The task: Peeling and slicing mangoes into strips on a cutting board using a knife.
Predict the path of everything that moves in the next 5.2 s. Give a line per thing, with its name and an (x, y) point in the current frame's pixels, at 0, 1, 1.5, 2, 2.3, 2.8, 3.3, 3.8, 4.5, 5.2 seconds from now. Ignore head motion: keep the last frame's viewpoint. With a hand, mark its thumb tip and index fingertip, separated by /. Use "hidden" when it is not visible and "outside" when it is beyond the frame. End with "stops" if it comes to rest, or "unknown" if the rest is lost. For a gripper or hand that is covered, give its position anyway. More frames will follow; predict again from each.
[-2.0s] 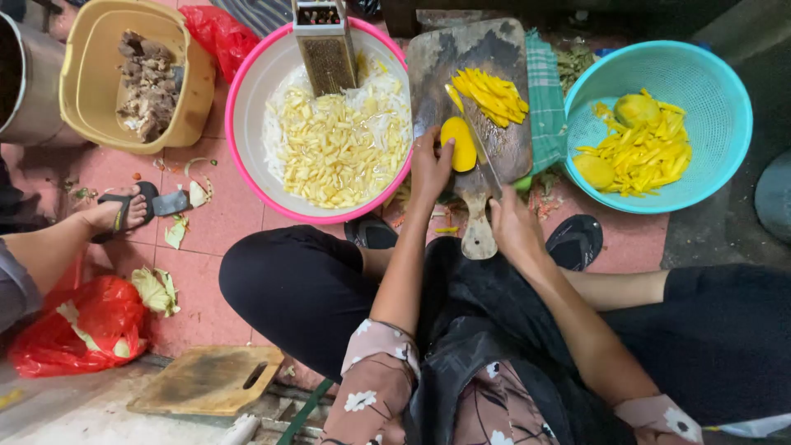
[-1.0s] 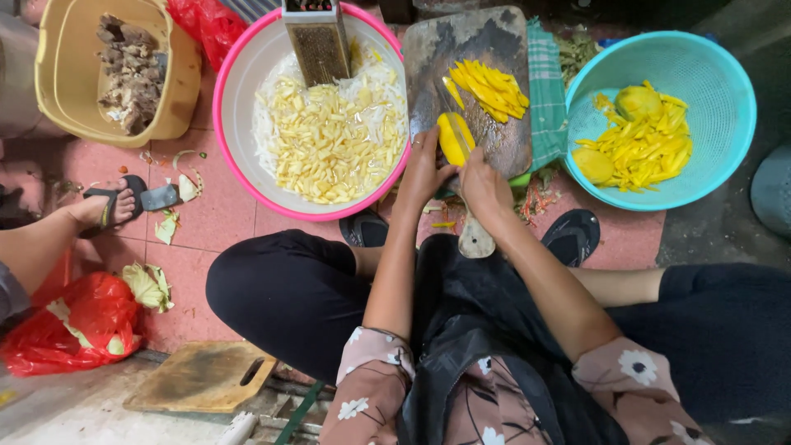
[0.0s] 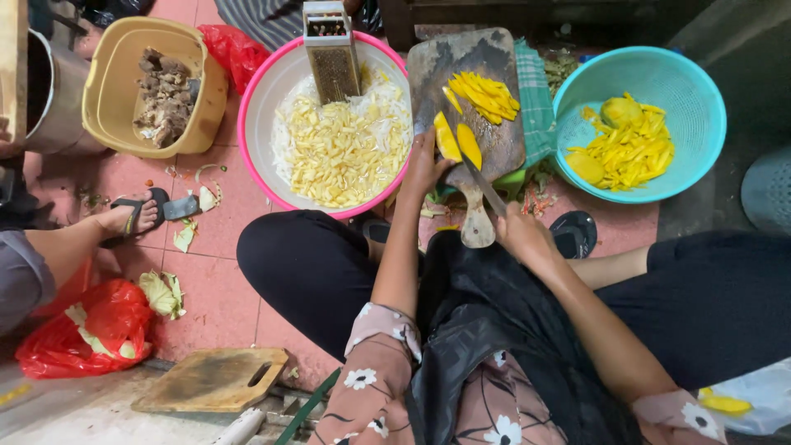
kitchen knife with white handle: (493, 200) (528, 186) (521, 199) (519, 202) (516, 202) (508, 198) (496, 196) (491, 195) (482, 193) (483, 197)
large peeled mango piece: (446, 137) (440, 100) stops
peeled mango wedge: (470, 146) (486, 141) (470, 144) (471, 146) (470, 148) (472, 149) (473, 149) (475, 146) stops
left hand: (454, 165)/(433, 126) (485, 161)/(474, 130) (454, 157)/(451, 138) (452, 154)/(449, 144) (452, 155)/(449, 146) (453, 156)/(449, 150) (453, 157)/(449, 152) (452, 159)/(449, 156) stops
right hand: (503, 222)/(513, 222) (527, 203)/(532, 179) (527, 207)/(521, 176) (523, 203)/(517, 177) (516, 203)/(511, 173) (509, 199)/(504, 172) (495, 195)/(493, 169) (491, 195)/(489, 169) (482, 190)/(478, 166) (483, 196)/(478, 172)

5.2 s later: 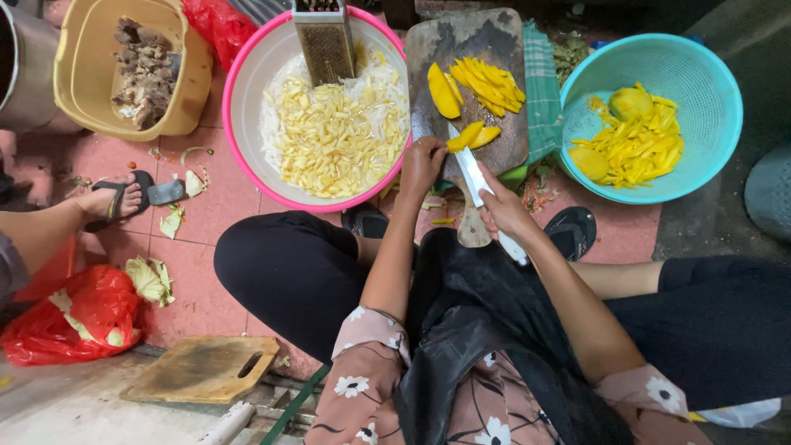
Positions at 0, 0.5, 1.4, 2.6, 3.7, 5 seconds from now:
kitchen knife with white handle: (482, 193) (483, 198) (479, 192) (519, 188) (517, 182) (502, 177)
peeled mango wedge: (484, 136) (484, 136) (484, 136) (473, 136) (491, 147) (470, 144)
small narrow mango slice: (465, 136) (462, 138) (458, 130) (455, 117) stops
left hand: (447, 152)/(445, 150) (445, 153)/(444, 150) (445, 152)/(444, 146) (459, 149)/(458, 143) (490, 159)/(486, 140) (474, 162)/(464, 140)
right hand: (483, 192)/(478, 166) (493, 210)/(481, 179) (493, 222)/(480, 185) (521, 208)/(520, 174) (517, 206)/(513, 180) (502, 215)/(498, 168)

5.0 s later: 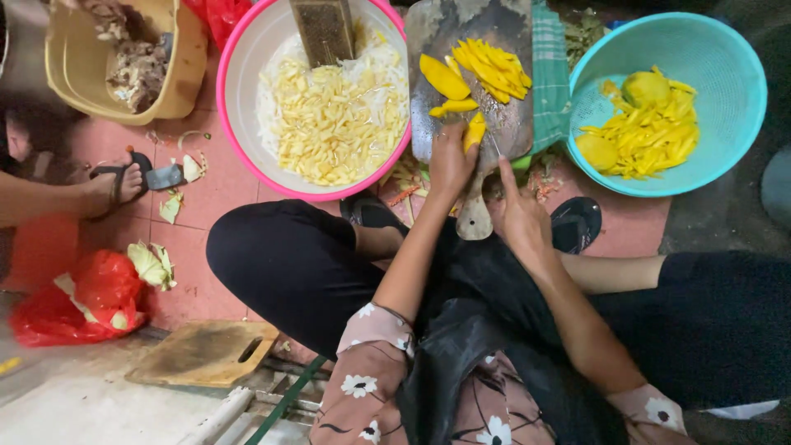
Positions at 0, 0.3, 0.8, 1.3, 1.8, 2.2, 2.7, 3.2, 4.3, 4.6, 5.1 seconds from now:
kitchen knife with white handle: (506, 167) (504, 170) (500, 157) (500, 158) (494, 154) (506, 165) (489, 153) (508, 158) (500, 147) (514, 147) (506, 171)
left hand: (477, 150)/(467, 127) (476, 158)/(469, 133) (476, 158)/(472, 135) (479, 158)/(476, 125) (478, 159)/(474, 130) (476, 157)/(471, 125) (477, 154)/(470, 131) (466, 147)/(458, 137) (462, 145)/(453, 140) (470, 141)/(460, 133) (476, 148)/(461, 130)
right hand: (505, 206)/(502, 158) (504, 204)/(500, 156) (505, 185)/(495, 139) (516, 194)/(497, 152) (508, 187)/(490, 145) (519, 206)/(506, 162) (501, 179)/(483, 136) (514, 196)/(505, 151) (506, 173)/(497, 137) (514, 170)/(528, 141) (504, 186)/(515, 188)

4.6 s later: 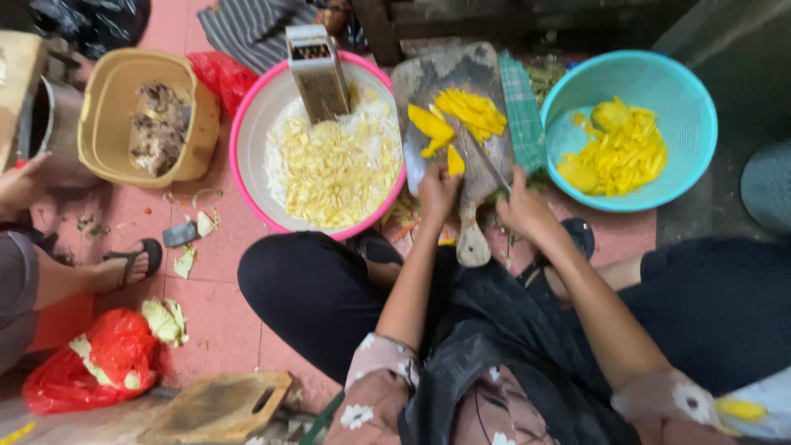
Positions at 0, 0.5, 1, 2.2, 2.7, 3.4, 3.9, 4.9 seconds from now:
kitchen knife with white handle: (499, 180) (495, 203) (483, 203) (485, 197) (492, 209) (479, 190) (506, 207) (494, 210)
left hand: (458, 179)/(449, 172) (465, 184)/(449, 169) (461, 184)/(450, 171) (464, 194)/(455, 174) (467, 194)/(460, 174) (460, 190)/(455, 173) stops
right hand: (501, 201)/(511, 173) (494, 216)/(505, 218) (486, 218)/(497, 217) (492, 209)/(502, 214) (502, 222)/(510, 226) (487, 199)/(495, 206) (513, 219)/(523, 225) (505, 223)/(509, 224)

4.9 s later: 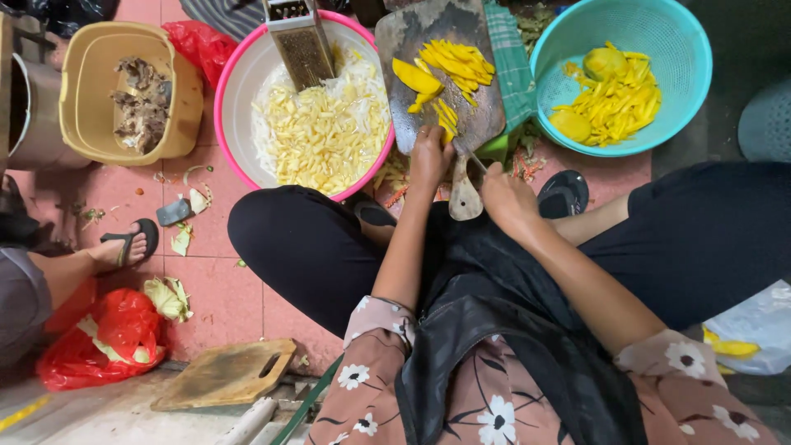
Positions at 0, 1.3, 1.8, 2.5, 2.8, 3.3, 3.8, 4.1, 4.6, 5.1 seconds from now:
kitchen knife with white handle: (482, 167) (484, 176) (471, 165) (467, 159) (481, 174) (467, 168) (472, 174) (474, 178) (473, 170) (469, 170)
peeled mango wedge: (445, 124) (444, 123) (443, 123) (438, 123) (436, 125) (436, 125) (436, 127) (433, 132) (426, 126) (434, 122)
right hand: (494, 180)/(498, 181) (494, 190)/(500, 193) (483, 176)/(483, 178) (474, 169)/(483, 172) (489, 190)/(499, 192) (479, 180)/(486, 182) (481, 188)/(489, 191) (483, 189)/(492, 193) (478, 185)/(491, 192) (475, 182)/(484, 187)

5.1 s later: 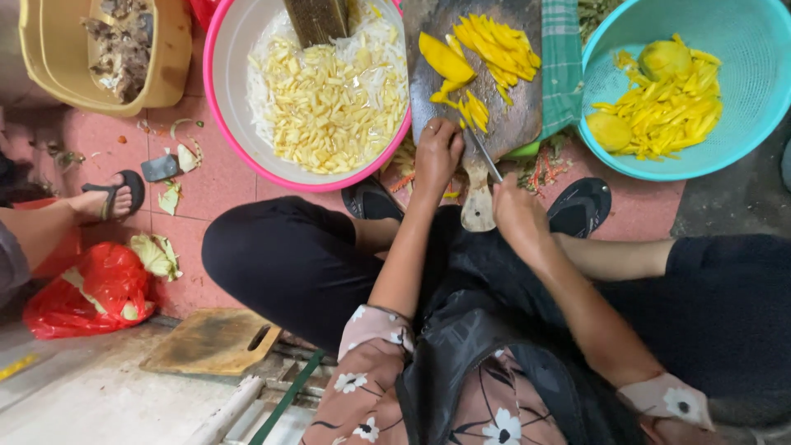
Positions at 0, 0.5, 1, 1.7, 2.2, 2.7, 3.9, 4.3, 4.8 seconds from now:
kitchen knife with white handle: (496, 174) (518, 180) (514, 160) (502, 149) (497, 152) (492, 151) (494, 150) (499, 160) (500, 168)
large peeled mango piece: (446, 58) (446, 58) (446, 58) (446, 58) (446, 58) (446, 58) (446, 58) (461, 79) (440, 112)
small narrow mango slice: (446, 89) (446, 89) (451, 89) (457, 89) (456, 106) (455, 102) (457, 106) hidden hidden
left hand: (461, 138)/(460, 134) (456, 133)/(453, 128) (430, 76)/(433, 55) (451, 102)/(448, 97) (449, 104)/(450, 98) (459, 121)/(453, 105) (445, 100)/(444, 93) (452, 66)/(444, 62) (432, 121)/(422, 116)
right hand: (500, 190)/(509, 194) (514, 181)/(519, 200) (521, 175)/(532, 182) (505, 162)/(516, 164) (496, 167)/(506, 167) (486, 168)/(494, 171) (498, 164)/(511, 169) (501, 172)/(515, 177) (497, 188)/(502, 149)

